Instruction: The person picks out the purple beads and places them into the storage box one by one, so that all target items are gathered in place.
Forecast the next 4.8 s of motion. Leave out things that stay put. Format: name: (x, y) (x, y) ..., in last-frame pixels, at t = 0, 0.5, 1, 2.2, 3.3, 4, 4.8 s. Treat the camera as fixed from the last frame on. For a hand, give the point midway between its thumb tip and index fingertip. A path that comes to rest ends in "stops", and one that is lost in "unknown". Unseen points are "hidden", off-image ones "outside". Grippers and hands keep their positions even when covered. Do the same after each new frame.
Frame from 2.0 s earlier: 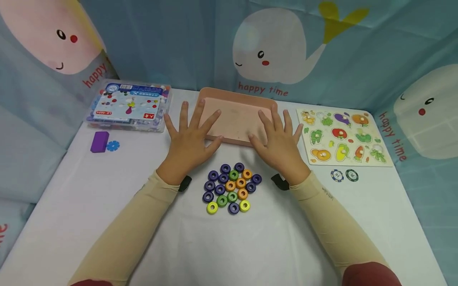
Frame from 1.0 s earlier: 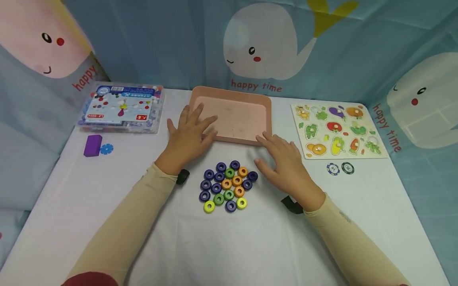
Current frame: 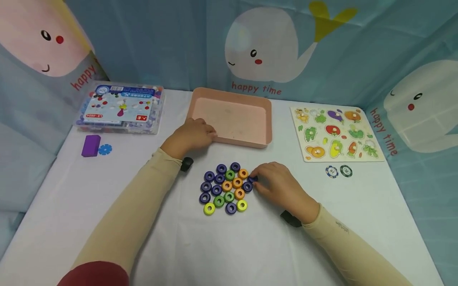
purple ring bead: (253, 179) (256, 171) (258, 115) (255, 114) stops
purple ring bead: (247, 187) (247, 187) (247, 187) (247, 187) (246, 187) (247, 124) (245, 121)
right hand: (248, 183) (250, 171) (254, 116) (249, 157) (241, 191) (243, 126) (240, 122)

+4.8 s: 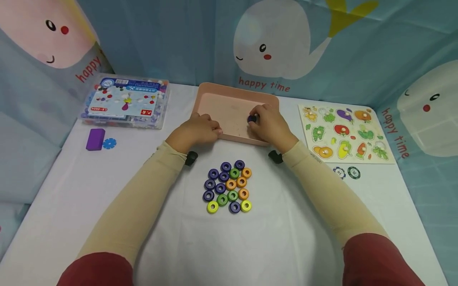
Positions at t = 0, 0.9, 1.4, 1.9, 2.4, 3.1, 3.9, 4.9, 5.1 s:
purple ring bead: (235, 207) (235, 207) (233, 207) (234, 206) (253, 147) (252, 123) (249, 114) stops
purple ring bead: (239, 165) (239, 165) (239, 165) (239, 165) (239, 165) (239, 165) (239, 165) (239, 164) (238, 156)
right hand: (247, 119) (229, 218) (231, 214) (230, 215) (249, 156) (247, 126) (243, 131) (235, 167) (235, 156)

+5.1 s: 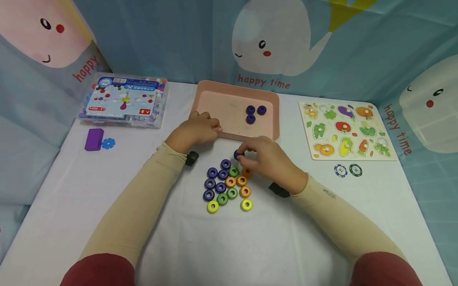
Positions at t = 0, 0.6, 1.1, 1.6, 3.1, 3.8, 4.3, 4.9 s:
purple ring bead: (238, 155) (248, 124) (249, 119) (253, 108) stops
purple ring bead: (225, 164) (225, 164) (225, 164) (225, 164) (247, 125) (249, 119) (251, 114) (251, 114)
right hand: (235, 155) (245, 124) (246, 118) (229, 143) (243, 125) (245, 120) (220, 169) (217, 177)

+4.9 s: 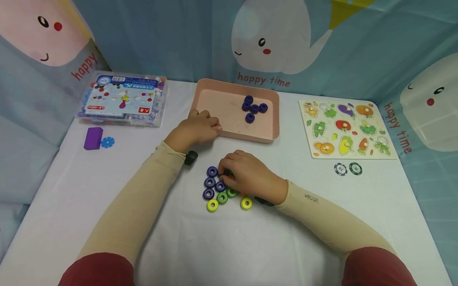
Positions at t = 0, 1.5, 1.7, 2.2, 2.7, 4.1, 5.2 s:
purple ring bead: (224, 172) hidden (248, 113) stops
purple ring bead: (212, 172) (212, 172) (212, 172) (211, 172) (217, 166) (246, 118) (246, 118)
right hand: (217, 176) (227, 137) (214, 164) (208, 177) (215, 167) (228, 152) (214, 190)

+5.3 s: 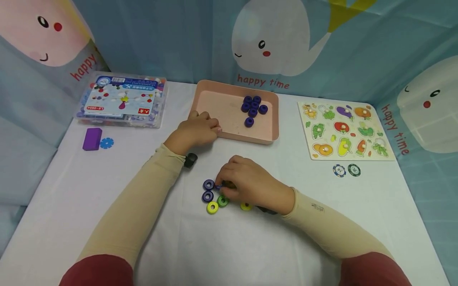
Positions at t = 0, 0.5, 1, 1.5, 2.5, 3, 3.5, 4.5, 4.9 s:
purple ring bead: (219, 187) (254, 130) (253, 124) (257, 120) stops
purple ring bead: (208, 185) (208, 185) (208, 185) (208, 185) (222, 162) (248, 130) (248, 125) stops
right hand: (216, 186) (250, 131) (249, 125) (221, 157) (218, 166) (244, 131) (244, 126) (201, 200) (197, 204)

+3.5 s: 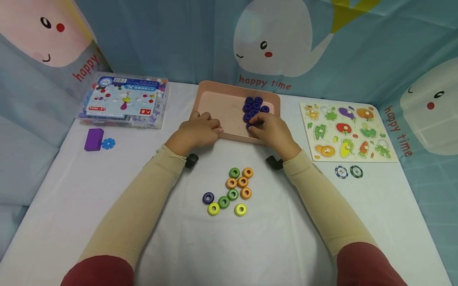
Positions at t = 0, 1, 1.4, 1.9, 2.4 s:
purple ring bead: (208, 198) (207, 198) (208, 197) (210, 193) (228, 152)
right hand: (245, 127) (202, 201) (198, 205) (202, 199) (220, 162)

